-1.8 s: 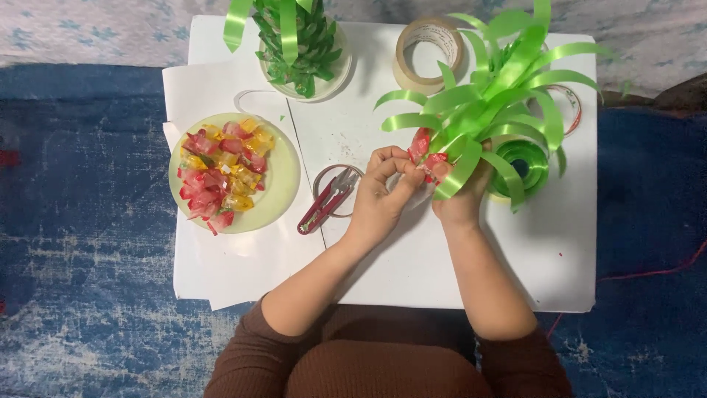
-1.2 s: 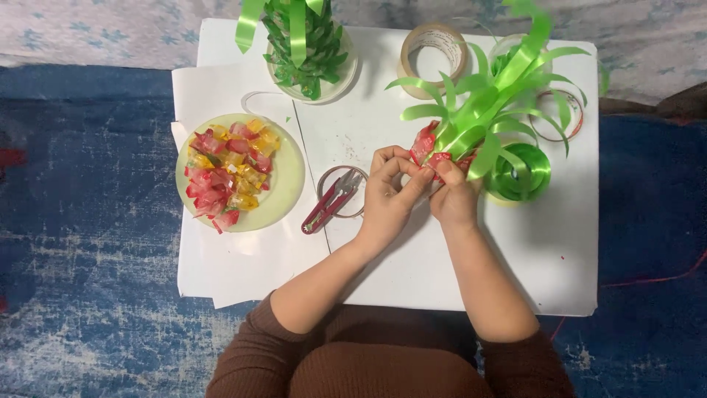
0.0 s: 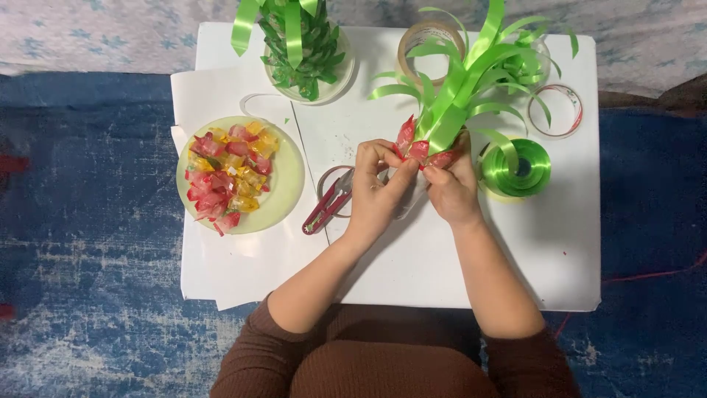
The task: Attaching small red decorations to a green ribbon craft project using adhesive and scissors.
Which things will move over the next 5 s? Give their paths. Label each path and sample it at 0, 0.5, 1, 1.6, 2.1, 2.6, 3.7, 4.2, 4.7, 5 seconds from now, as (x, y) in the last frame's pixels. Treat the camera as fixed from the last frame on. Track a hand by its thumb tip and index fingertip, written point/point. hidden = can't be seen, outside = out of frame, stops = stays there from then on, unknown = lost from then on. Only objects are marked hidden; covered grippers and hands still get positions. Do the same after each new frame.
green ribbon craft with red decorations and white tube: (436, 139) (432, 139) (422, 130) (426, 139) (427, 137) (427, 126) (421, 127) (416, 130) (414, 130) (410, 128)
left hand: (414, 163)/(399, 167) (424, 170)/(390, 147) (411, 161)/(384, 139) (414, 168)/(386, 144) (398, 160)/(394, 146) (394, 155)/(392, 151) (399, 165)/(404, 163) (404, 163)/(401, 172) (405, 162)/(378, 160) (403, 157)/(375, 148)
right hand: (421, 167)/(442, 127) (433, 173)/(451, 140) (431, 165)/(453, 113) (423, 167)/(448, 113) (443, 163)/(439, 107) (412, 166)/(455, 110) (420, 163)/(450, 113) (413, 170)/(441, 123) (414, 171)/(447, 124) (429, 165)/(452, 116)

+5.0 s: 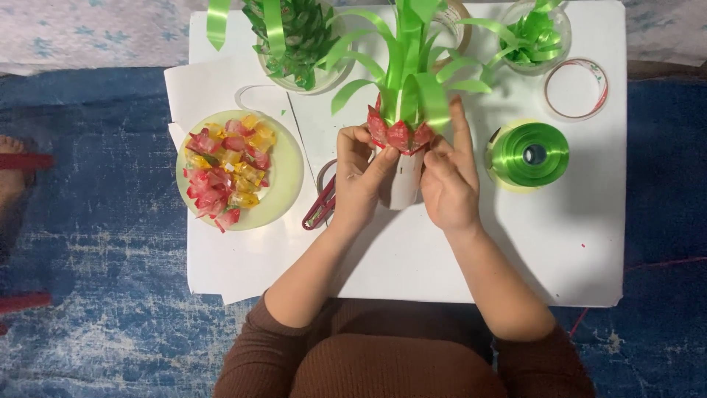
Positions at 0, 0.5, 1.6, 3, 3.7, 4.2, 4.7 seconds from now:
green ribbon craft with red decorations and white tube: (403, 117) (410, 118) (415, 117) (398, 112) (405, 121) (380, 133) (375, 131)
left hand: (396, 148)/(367, 140) (398, 158)/(374, 140) (399, 152)/(390, 149) (384, 149)/(356, 106) (397, 159)/(373, 106) (396, 158)/(374, 111) (386, 153)/(374, 115)
right hand: (425, 156)/(451, 101) (409, 156)/(453, 106) (405, 157)/(456, 94) (410, 155)/(418, 115) (407, 159)/(420, 116) (391, 176)/(420, 124) (407, 181)/(420, 116)

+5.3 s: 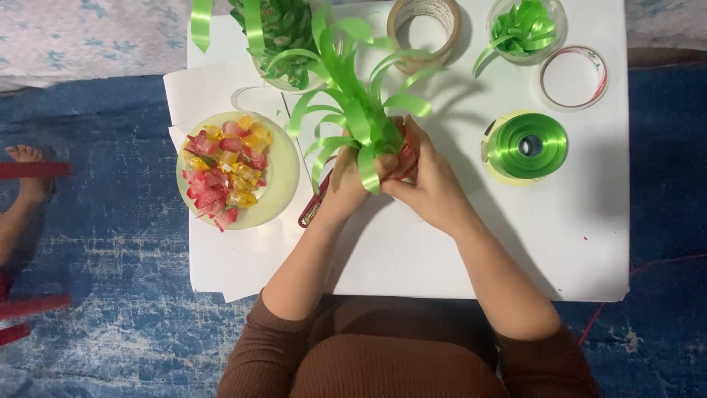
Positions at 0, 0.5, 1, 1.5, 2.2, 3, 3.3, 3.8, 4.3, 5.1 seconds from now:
green ribbon craft with red decorations and white tube: (380, 135) (378, 135) (571, 77) (520, 61) (489, 73) (485, 86) (480, 95) (465, 98) (500, 52) (425, 110)
red thread snips: (312, 206) (312, 206) (312, 206) (331, 196) (376, 227) stops
thin white tape roll: (323, 181) (323, 181) (323, 181) (323, 181) (337, 184) (367, 121) (371, 106) (345, 98) (354, 120) (332, 130)
left hand: (410, 161)/(388, 120) (326, 148)/(359, 98) (294, 153)/(308, 133) (321, 221)/(316, 178) (320, 227)/(333, 207) (383, 156)/(382, 148) (394, 142)/(395, 134) (377, 132)/(374, 128) (375, 138)/(374, 127) (401, 170)/(400, 126)
right hand: (378, 186)/(408, 121) (401, 181)/(390, 151) (524, 123)/(569, 61) (494, 107)/(482, 79) (467, 117)/(463, 102) (508, 133)/(426, 91) (499, 141)/(435, 93) (436, 143)/(439, 98) (484, 104)/(475, 75) (414, 139)/(405, 129)

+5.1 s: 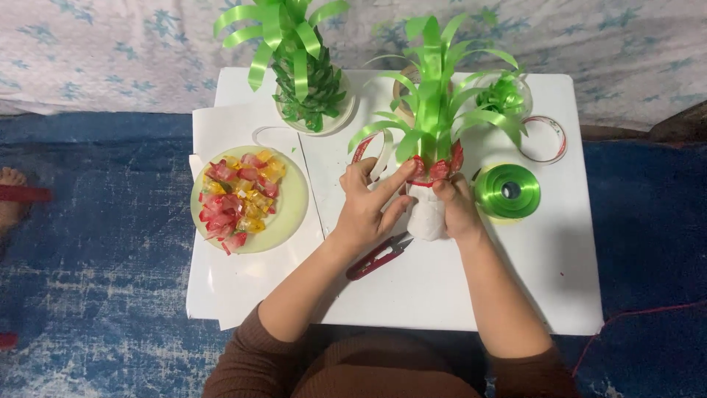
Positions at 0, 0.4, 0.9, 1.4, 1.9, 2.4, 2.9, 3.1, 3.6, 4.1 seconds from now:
green ribbon craft with red decorations and white tube: (432, 153) (457, 139) (472, 151) (469, 146) (448, 143) (452, 130) (427, 142) (416, 149) (407, 152) (405, 154)
thin white tape roll: (372, 154) (389, 164) (401, 164) (407, 180) (391, 200) (395, 191) (385, 183) (383, 184) (379, 186) hidden
left hand: (411, 199)/(412, 163) (376, 182)/(362, 143) (398, 188)/(401, 168) (406, 190)/(406, 189) (389, 179)/(392, 184) (386, 179)/(388, 151) (393, 184)/(398, 148) (392, 184)/(390, 149) (395, 185)/(382, 162) (392, 182)/(377, 170)
right hand: (423, 174)/(411, 169) (474, 179)/(413, 164) (468, 197)/(435, 149) (466, 184)/(430, 151) (447, 180)/(413, 158) (449, 156)/(443, 137) (413, 181)/(432, 143) (404, 187)/(431, 144) (393, 193)/(419, 162) (399, 182)/(417, 164)

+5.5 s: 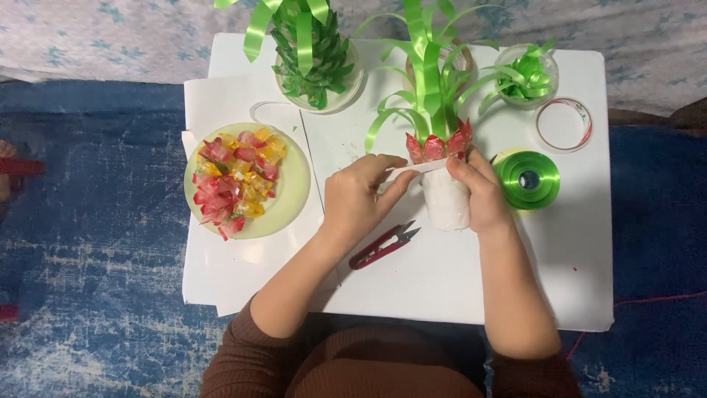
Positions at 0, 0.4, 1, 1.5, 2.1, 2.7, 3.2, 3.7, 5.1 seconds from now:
green ribbon craft with red decorations and white tube: (437, 135) (433, 135) (434, 133) (438, 145) (443, 151) (432, 153) (437, 150) (441, 155) (447, 150)
left hand: (411, 172)/(401, 166) (409, 169)/(404, 164) (409, 177)/(403, 170) (417, 183)/(409, 174) (412, 183)/(406, 182) (417, 189)/(401, 180) (417, 196)/(408, 188) (413, 188)/(408, 188) (412, 184)/(407, 182)
right hand: (448, 156)/(441, 134) (444, 159)/(426, 140) (431, 172)/(435, 135) (420, 159)/(437, 130) (425, 153)/(430, 134) (426, 171)/(418, 142) (415, 170)/(432, 138) (421, 170)/(429, 138) (426, 168)/(436, 140)

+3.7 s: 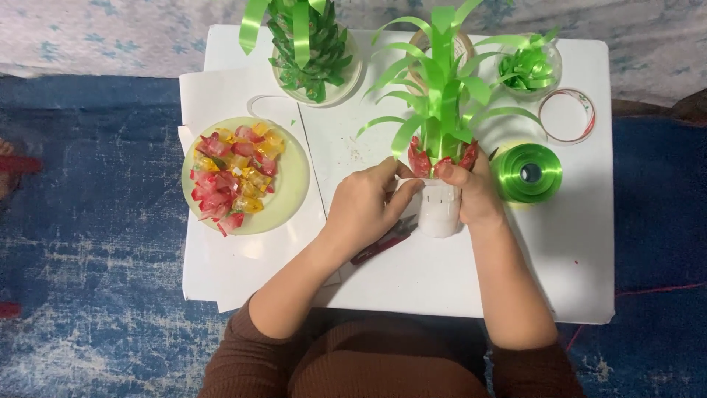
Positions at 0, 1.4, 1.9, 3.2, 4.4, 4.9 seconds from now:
green ribbon craft with red decorations and white tube: (442, 148) (448, 143) (448, 145) (458, 148) (439, 151) (452, 154)
right hand: (421, 164)/(429, 131) (427, 162)/(436, 133) (431, 167)/(440, 131) (426, 157)/(440, 139) (451, 152)/(456, 135) (439, 160)/(442, 135)

